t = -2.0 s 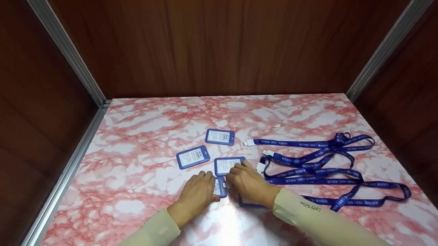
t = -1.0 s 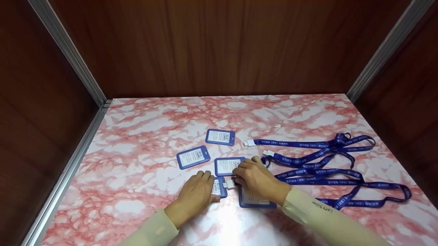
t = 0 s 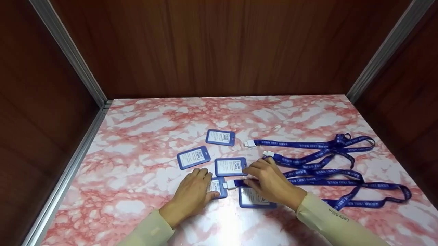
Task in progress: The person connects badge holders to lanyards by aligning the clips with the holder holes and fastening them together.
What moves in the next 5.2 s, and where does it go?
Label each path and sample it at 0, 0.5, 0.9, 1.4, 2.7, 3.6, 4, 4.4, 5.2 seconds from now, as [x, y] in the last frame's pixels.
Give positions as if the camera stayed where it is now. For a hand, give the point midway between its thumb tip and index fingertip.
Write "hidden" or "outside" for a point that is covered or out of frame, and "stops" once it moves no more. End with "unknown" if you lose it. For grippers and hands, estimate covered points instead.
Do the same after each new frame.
right hand: [246, 175] [251, 179] [255, 180] [259, 173] [263, 168] stops

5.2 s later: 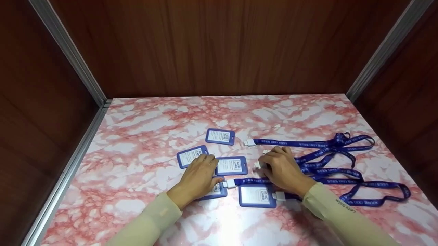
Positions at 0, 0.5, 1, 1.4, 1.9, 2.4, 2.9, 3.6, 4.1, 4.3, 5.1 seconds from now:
left hand: [224, 167] [225, 163] [229, 161] [231, 161] [233, 163] [233, 163] [233, 164] stops

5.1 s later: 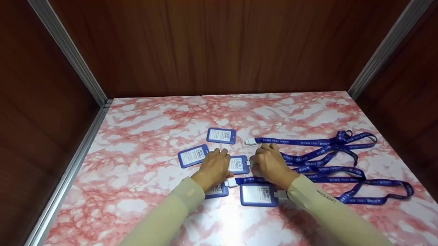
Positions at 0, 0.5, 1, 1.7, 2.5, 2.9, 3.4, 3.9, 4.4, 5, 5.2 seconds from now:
left hand: [234, 165] [234, 166] [234, 166] [235, 165] [233, 159] [227, 162] [221, 166] [214, 167] [211, 171] [210, 174] [211, 175]

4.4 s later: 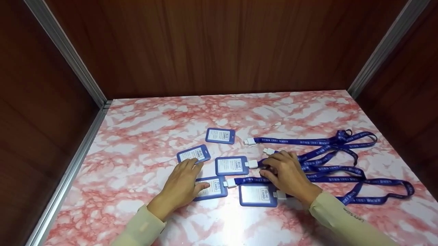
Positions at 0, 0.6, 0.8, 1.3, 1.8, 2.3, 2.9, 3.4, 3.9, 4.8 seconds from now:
left hand: [210, 171] [209, 175] [209, 176] [209, 178] [208, 180] stops
right hand: [264, 165] [264, 163] [265, 161] [266, 158] [267, 154] [270, 150] [272, 148] [272, 151] stops

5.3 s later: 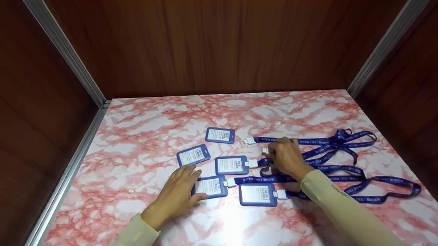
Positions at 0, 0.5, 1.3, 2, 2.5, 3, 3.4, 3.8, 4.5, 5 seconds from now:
left hand: [207, 181] [206, 177] [201, 166] [199, 156] [199, 154] unknown
right hand: [271, 152] [269, 152] [268, 151] [268, 151] [266, 150] [265, 148] [263, 149] [264, 148] [261, 148] [257, 148]

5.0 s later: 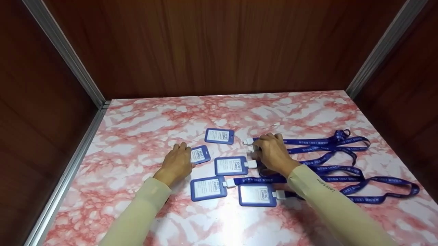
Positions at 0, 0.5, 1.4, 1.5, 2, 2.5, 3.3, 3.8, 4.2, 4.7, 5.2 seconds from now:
blue lanyard with white clip: [306, 149] [305, 149] [302, 148] [301, 148] [299, 148] [297, 148] [293, 148] [290, 147] [287, 148] [285, 148] [282, 148]
right hand: [256, 148] [252, 149] [248, 150] [247, 150] [244, 149] [242, 150] [237, 149] [234, 149] [233, 150] stops

